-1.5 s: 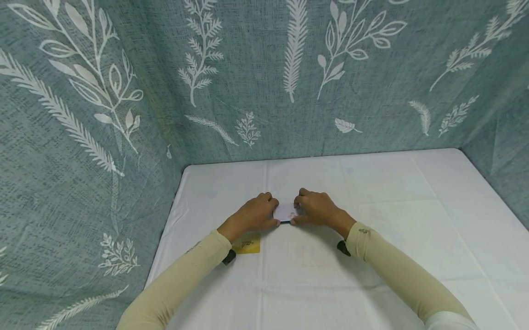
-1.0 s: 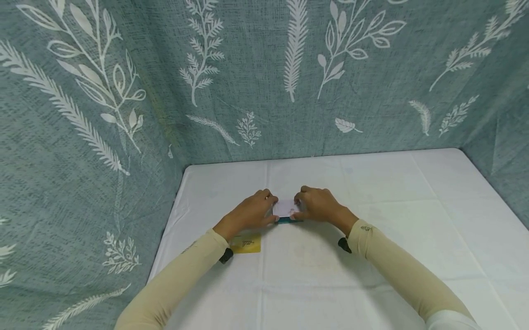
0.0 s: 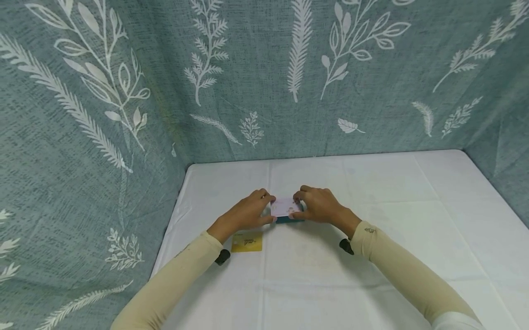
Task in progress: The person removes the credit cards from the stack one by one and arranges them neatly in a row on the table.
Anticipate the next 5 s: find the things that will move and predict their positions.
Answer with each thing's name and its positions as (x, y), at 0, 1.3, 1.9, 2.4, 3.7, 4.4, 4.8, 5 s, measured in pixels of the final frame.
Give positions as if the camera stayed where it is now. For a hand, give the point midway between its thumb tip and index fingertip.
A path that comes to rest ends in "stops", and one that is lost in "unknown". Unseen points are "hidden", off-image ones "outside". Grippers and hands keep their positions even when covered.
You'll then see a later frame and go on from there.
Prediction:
pale lavender card: (284, 208) (280, 213) (281, 215) (281, 217) (282, 224) (282, 227) stops
left hand: (265, 208) (261, 214) (261, 216) (261, 218) (261, 225) (260, 228) stops
right hand: (281, 208) (279, 214) (279, 216) (279, 217) (280, 223) (278, 227) stops

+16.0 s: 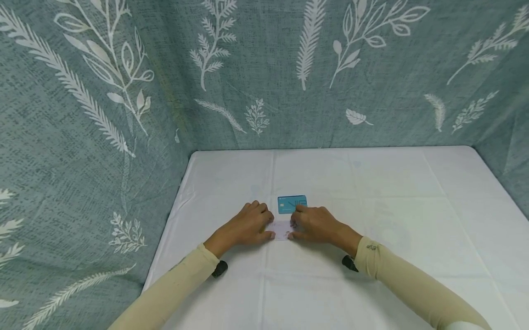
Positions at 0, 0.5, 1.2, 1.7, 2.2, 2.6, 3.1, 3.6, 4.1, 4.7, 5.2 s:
left hand: (262, 226) (266, 215) (271, 206) stops
right hand: (280, 227) (287, 212) (291, 205) stops

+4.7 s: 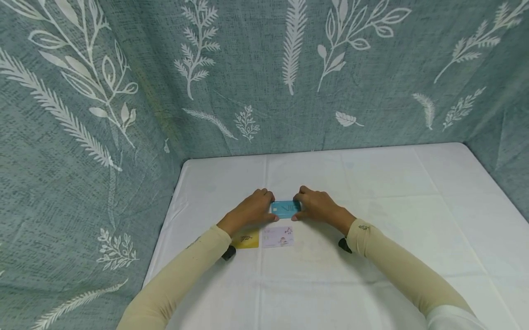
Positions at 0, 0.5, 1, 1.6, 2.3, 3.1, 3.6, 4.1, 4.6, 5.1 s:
teal VIP card: (286, 209) (286, 210) (286, 208) (286, 208) (289, 209) (291, 210) (293, 211) (295, 210) (297, 213) (301, 217)
left hand: (266, 208) (266, 208) (267, 208) (267, 208) (269, 210) (270, 210) (272, 211) (273, 211) (274, 214) (277, 218)
right hand: (282, 209) (283, 209) (283, 209) (283, 210) (285, 209) (288, 209) (290, 210) (291, 211) (293, 213) (297, 216)

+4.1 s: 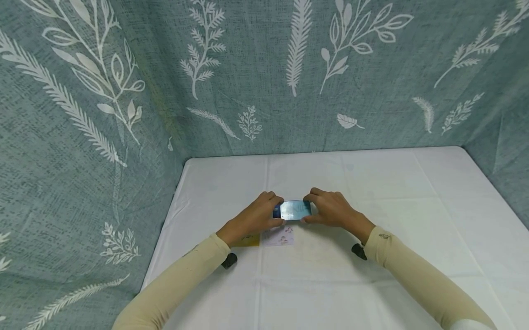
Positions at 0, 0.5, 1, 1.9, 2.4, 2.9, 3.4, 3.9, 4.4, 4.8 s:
teal VIP card: (296, 210) (298, 213) (301, 216) (306, 221) (308, 223) (310, 225) stops
left hand: (274, 211) (275, 213) (278, 217) (283, 222) (285, 225) (286, 225) stops
right hand: (292, 210) (294, 213) (297, 216) (303, 221) (305, 223) (306, 225) stops

